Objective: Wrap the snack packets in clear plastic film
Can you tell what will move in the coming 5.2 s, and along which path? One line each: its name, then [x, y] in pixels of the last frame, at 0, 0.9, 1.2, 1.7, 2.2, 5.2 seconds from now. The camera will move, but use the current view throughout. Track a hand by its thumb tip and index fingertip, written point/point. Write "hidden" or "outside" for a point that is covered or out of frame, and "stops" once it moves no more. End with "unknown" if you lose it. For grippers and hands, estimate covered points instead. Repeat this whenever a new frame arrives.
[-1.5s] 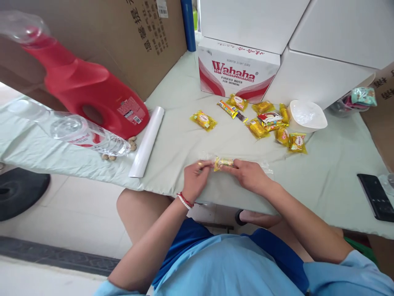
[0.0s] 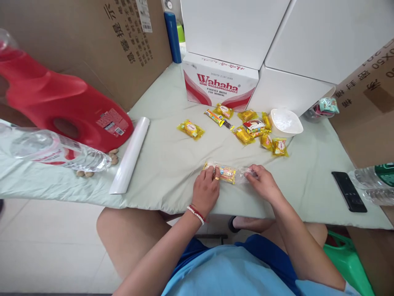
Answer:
clear plastic film sheet: [229, 173] [217, 175] [222, 172] [220, 173] [226, 170] hidden
left hand: [214, 179]/[219, 167] [216, 173]/[213, 168] [221, 177]/[218, 170] [218, 178]/[212, 167] [226, 186]/[235, 176] unknown
right hand: [244, 174]/[244, 176] [227, 178]/[219, 173] [231, 179]/[224, 175] [227, 179]/[220, 176] [229, 180]/[229, 172] [345, 120]/[334, 125]

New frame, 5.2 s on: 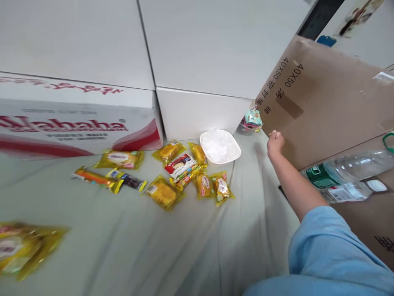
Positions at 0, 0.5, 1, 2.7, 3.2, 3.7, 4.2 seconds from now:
clear plastic film sheet: hidden [219, 145] [217, 151] [131, 268] [117, 263] [138, 243] [142, 254]
right hand: [273, 130]/[267, 136] [216, 133]/[221, 134] [222, 153]/[231, 156] unknown

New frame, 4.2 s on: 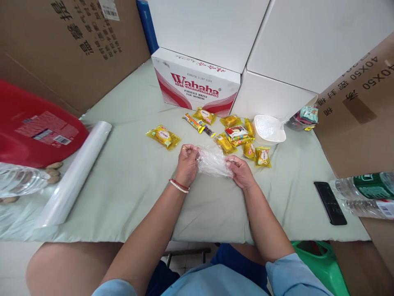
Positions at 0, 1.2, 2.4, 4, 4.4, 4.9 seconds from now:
clear plastic film sheet: [213, 162] [214, 152] [221, 179] [215, 193] [218, 195] [214, 200]
left hand: [199, 147]/[192, 148] [191, 148]/[184, 150] [197, 153]/[190, 152] unknown
right hand: [228, 161]/[226, 160] [248, 152]/[247, 153] [254, 209]/[245, 210] [195, 238]/[193, 240] [196, 241]/[192, 242] [214, 192]/[213, 179]

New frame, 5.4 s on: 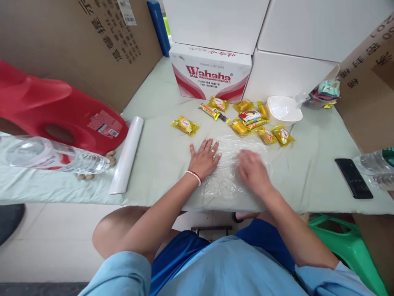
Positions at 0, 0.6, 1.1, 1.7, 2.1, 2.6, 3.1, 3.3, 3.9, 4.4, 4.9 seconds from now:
clear plastic film sheet: [229, 173] [224, 186] [228, 178] [220, 175] stops
yellow snack stick packets: [255, 123] [255, 123] [255, 123] [255, 123] [251, 120] [255, 111] [219, 165] stops
left hand: [218, 154]/[217, 143] [206, 147]/[207, 143] [211, 153]/[208, 142] [209, 154]/[206, 141] [209, 154]/[206, 141] [209, 154]/[206, 142] [208, 153]/[206, 141] stops
right hand: [236, 168]/[233, 159] [225, 173]/[220, 165] [234, 149]/[234, 141] [248, 171]/[240, 163] [253, 128]/[247, 117] [255, 120]/[256, 109] [223, 175]/[218, 157] [228, 173]/[222, 159] [224, 171]/[223, 164] [224, 171]/[221, 159] [224, 173]/[222, 160]

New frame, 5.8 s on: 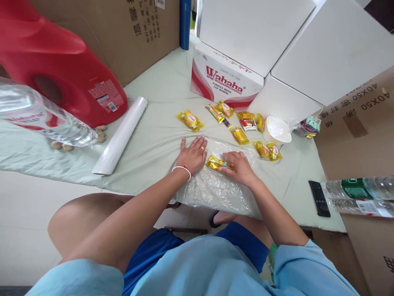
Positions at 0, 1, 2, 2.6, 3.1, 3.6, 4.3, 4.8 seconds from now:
clear plastic film sheet: [217, 177] [217, 177] [217, 177] [217, 177] [217, 177] [217, 177] [224, 168] [219, 157]
orange and yellow snack stick packet: [215, 113] [221, 156] [219, 166] [218, 162] [219, 160] stops
left hand: [206, 150]/[208, 139] [206, 150]/[209, 140] [206, 150]/[208, 140] [206, 150]/[208, 140] [206, 150]/[208, 140] [205, 149]/[206, 139] [193, 178]/[196, 170] [184, 149]/[181, 147]
right hand: [221, 165]/[222, 154] [229, 162]/[227, 155] [220, 177]/[219, 161] [217, 175]/[216, 162] [218, 172]/[216, 161] [233, 190]/[230, 178] [248, 186]/[240, 184] [243, 162]/[241, 157]

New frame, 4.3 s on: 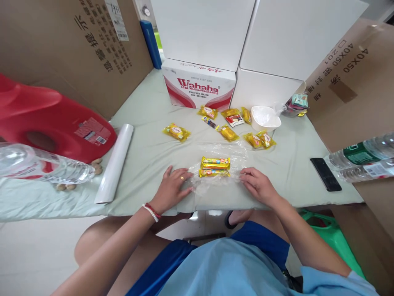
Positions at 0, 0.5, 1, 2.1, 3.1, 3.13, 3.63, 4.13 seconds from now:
clear plastic film sheet: [217, 169] [213, 159] [217, 158] [216, 167] [219, 166] [220, 167] [212, 168] [207, 167]
left hand: [190, 186]/[191, 177] [175, 161]/[172, 160] [211, 169]/[216, 163] [186, 156]/[189, 162] [211, 177]/[214, 168] [211, 178]/[214, 168] [214, 181]/[215, 168] [201, 170]/[199, 166]
right hand: [244, 180]/[237, 180] [238, 158]/[235, 153] [215, 149]/[213, 141] [216, 178]/[205, 176] [228, 171]/[224, 168] [232, 167]/[230, 162] [222, 165]/[220, 167] [214, 169]/[211, 170]

